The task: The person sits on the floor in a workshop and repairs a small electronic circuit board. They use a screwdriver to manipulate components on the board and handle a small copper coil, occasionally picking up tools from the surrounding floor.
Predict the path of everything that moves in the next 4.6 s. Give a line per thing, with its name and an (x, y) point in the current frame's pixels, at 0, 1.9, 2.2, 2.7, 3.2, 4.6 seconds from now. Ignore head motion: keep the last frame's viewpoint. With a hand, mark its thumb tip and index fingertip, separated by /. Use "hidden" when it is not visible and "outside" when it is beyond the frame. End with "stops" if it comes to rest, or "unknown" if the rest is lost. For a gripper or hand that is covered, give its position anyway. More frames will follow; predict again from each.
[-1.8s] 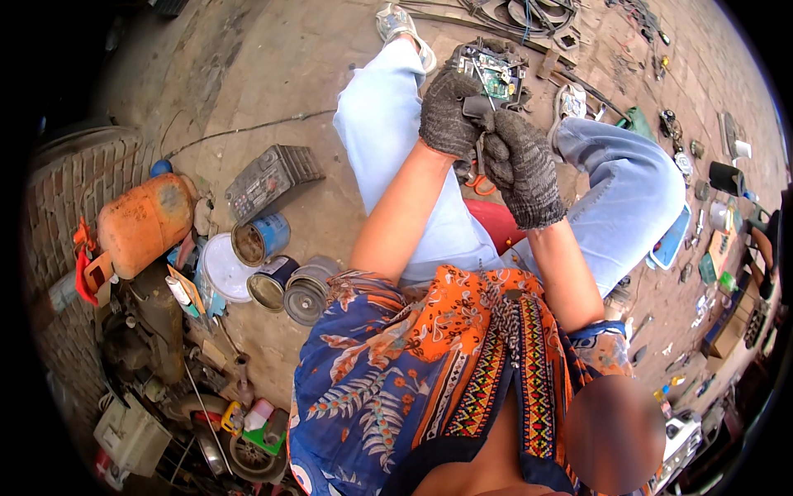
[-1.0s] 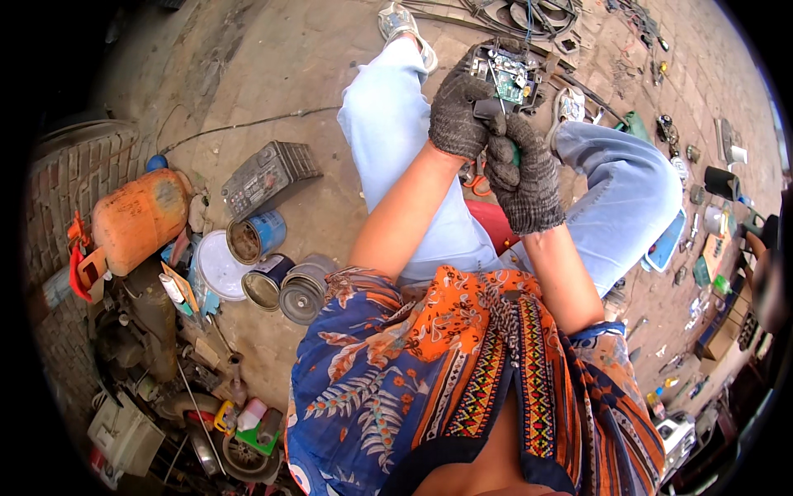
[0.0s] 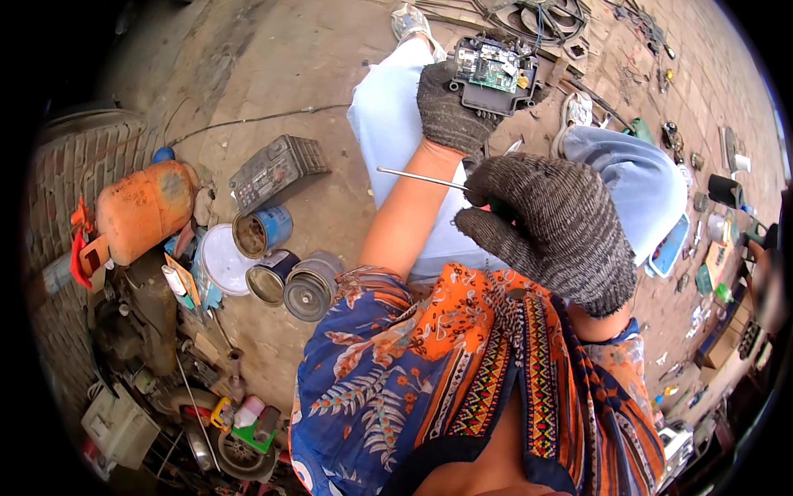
green-handled screwdriver: (454, 186) (500, 194) (505, 175) (511, 148) (515, 126) (497, 121)
left hand: (446, 65)/(483, 51) (452, 64)/(489, 38) (462, 63)/(492, 52) (456, 69)/(484, 54) (423, 53)/(480, 32) (445, 50)/(500, 41)
right hand: (478, 222)/(484, 188) (565, 196)/(542, 158) (510, 200)/(487, 171) (508, 227)/(493, 200) (534, 151)/(528, 125) (493, 140)/(500, 138)

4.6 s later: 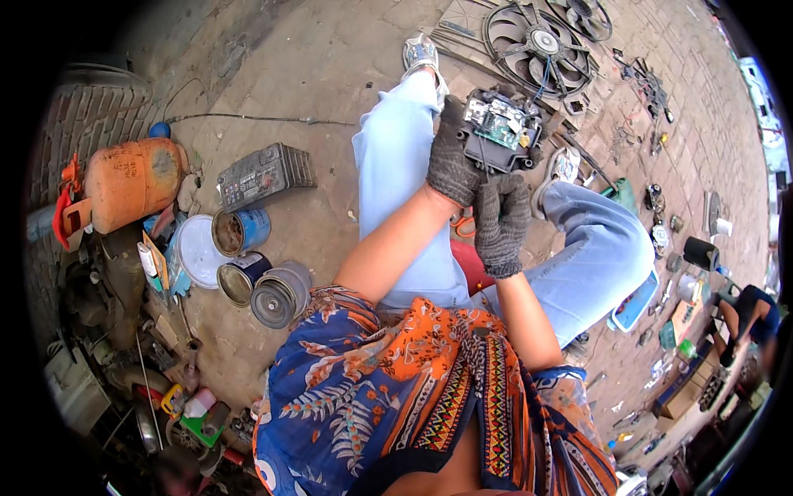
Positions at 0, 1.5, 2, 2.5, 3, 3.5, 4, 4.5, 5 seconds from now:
circuit board in black plastic housing: (501, 129) (488, 120) (484, 117) (484, 115) (499, 144) (506, 160) (506, 155) (503, 154) (500, 149)
green-handled screwdriver: (486, 171) (518, 142) (500, 162) (498, 159) (517, 168) (536, 189) (526, 177) (528, 182) (521, 181)
left hand: (449, 95)/(504, 93) (429, 92)/(489, 83) (436, 90)/(484, 83) (439, 92)/(478, 76) (461, 101)/(520, 110) (478, 105)/(532, 128) (479, 110)/(527, 122) (471, 107)/(518, 116) (464, 104)/(518, 115)
right hand: (478, 189)/(486, 187) (513, 163)/(519, 150) (502, 182)/(506, 165) (503, 183)/(506, 159) (523, 189)/(530, 169) (535, 202)/(544, 190) (522, 190)/(537, 186) (526, 190)/(546, 186) (517, 190)/(535, 190)

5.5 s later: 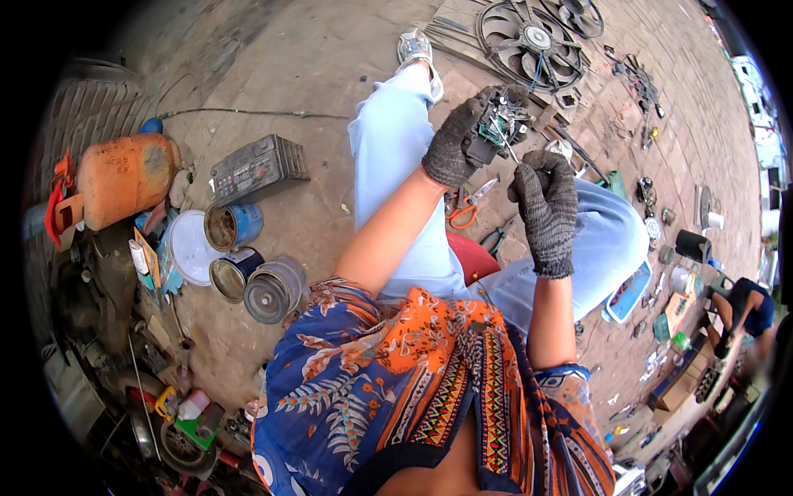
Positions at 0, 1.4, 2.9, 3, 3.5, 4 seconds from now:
circuit board in black plastic housing: (499, 125) (494, 123) (457, 107) (459, 105) (450, 94) (449, 88)
green-handled screwdriver: (515, 159) (544, 132) (472, 151) (475, 150) (469, 147) (475, 150)
left hand: (470, 99)/(514, 94) (455, 87)/(512, 84) (436, 79)/(450, 74) (436, 80)/(454, 73) (428, 88)/(451, 71) (456, 89)/(448, 74)
right hand: (520, 171)/(526, 163) (514, 146)/(528, 130) (490, 180)/(485, 160) (491, 179)/(487, 157) (480, 175)/(480, 155) (488, 173)/(484, 155)

